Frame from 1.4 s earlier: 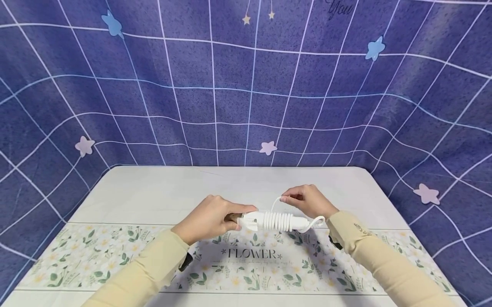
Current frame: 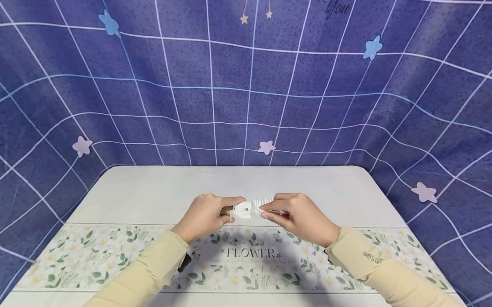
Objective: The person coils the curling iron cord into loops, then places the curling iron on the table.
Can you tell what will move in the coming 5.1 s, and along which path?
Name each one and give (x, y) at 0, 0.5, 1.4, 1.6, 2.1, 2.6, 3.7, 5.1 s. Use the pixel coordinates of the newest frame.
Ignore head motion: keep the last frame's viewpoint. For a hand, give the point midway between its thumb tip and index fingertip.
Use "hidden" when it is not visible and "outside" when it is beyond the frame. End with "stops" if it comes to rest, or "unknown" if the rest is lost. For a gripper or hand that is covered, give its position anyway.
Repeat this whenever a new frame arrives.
white curling iron with cord: (249, 209) (246, 196) (250, 197) (255, 203) (257, 215) (259, 222) (254, 209) (253, 205)
left hand: (234, 210) (231, 200) (236, 200) (238, 205) (242, 213) (243, 216) (240, 203) (240, 203)
right hand: (256, 214) (254, 215) (261, 226) (266, 224) (274, 216) (273, 210) (270, 199) (263, 195)

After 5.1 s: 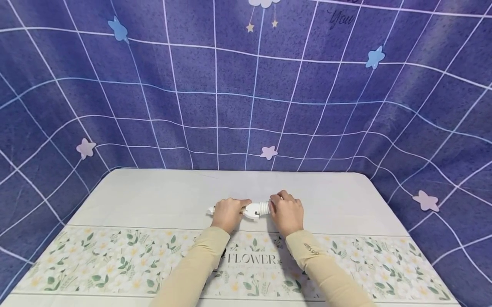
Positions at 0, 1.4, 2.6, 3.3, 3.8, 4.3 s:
left hand: (242, 207) (243, 210) (244, 210) (234, 208) stops

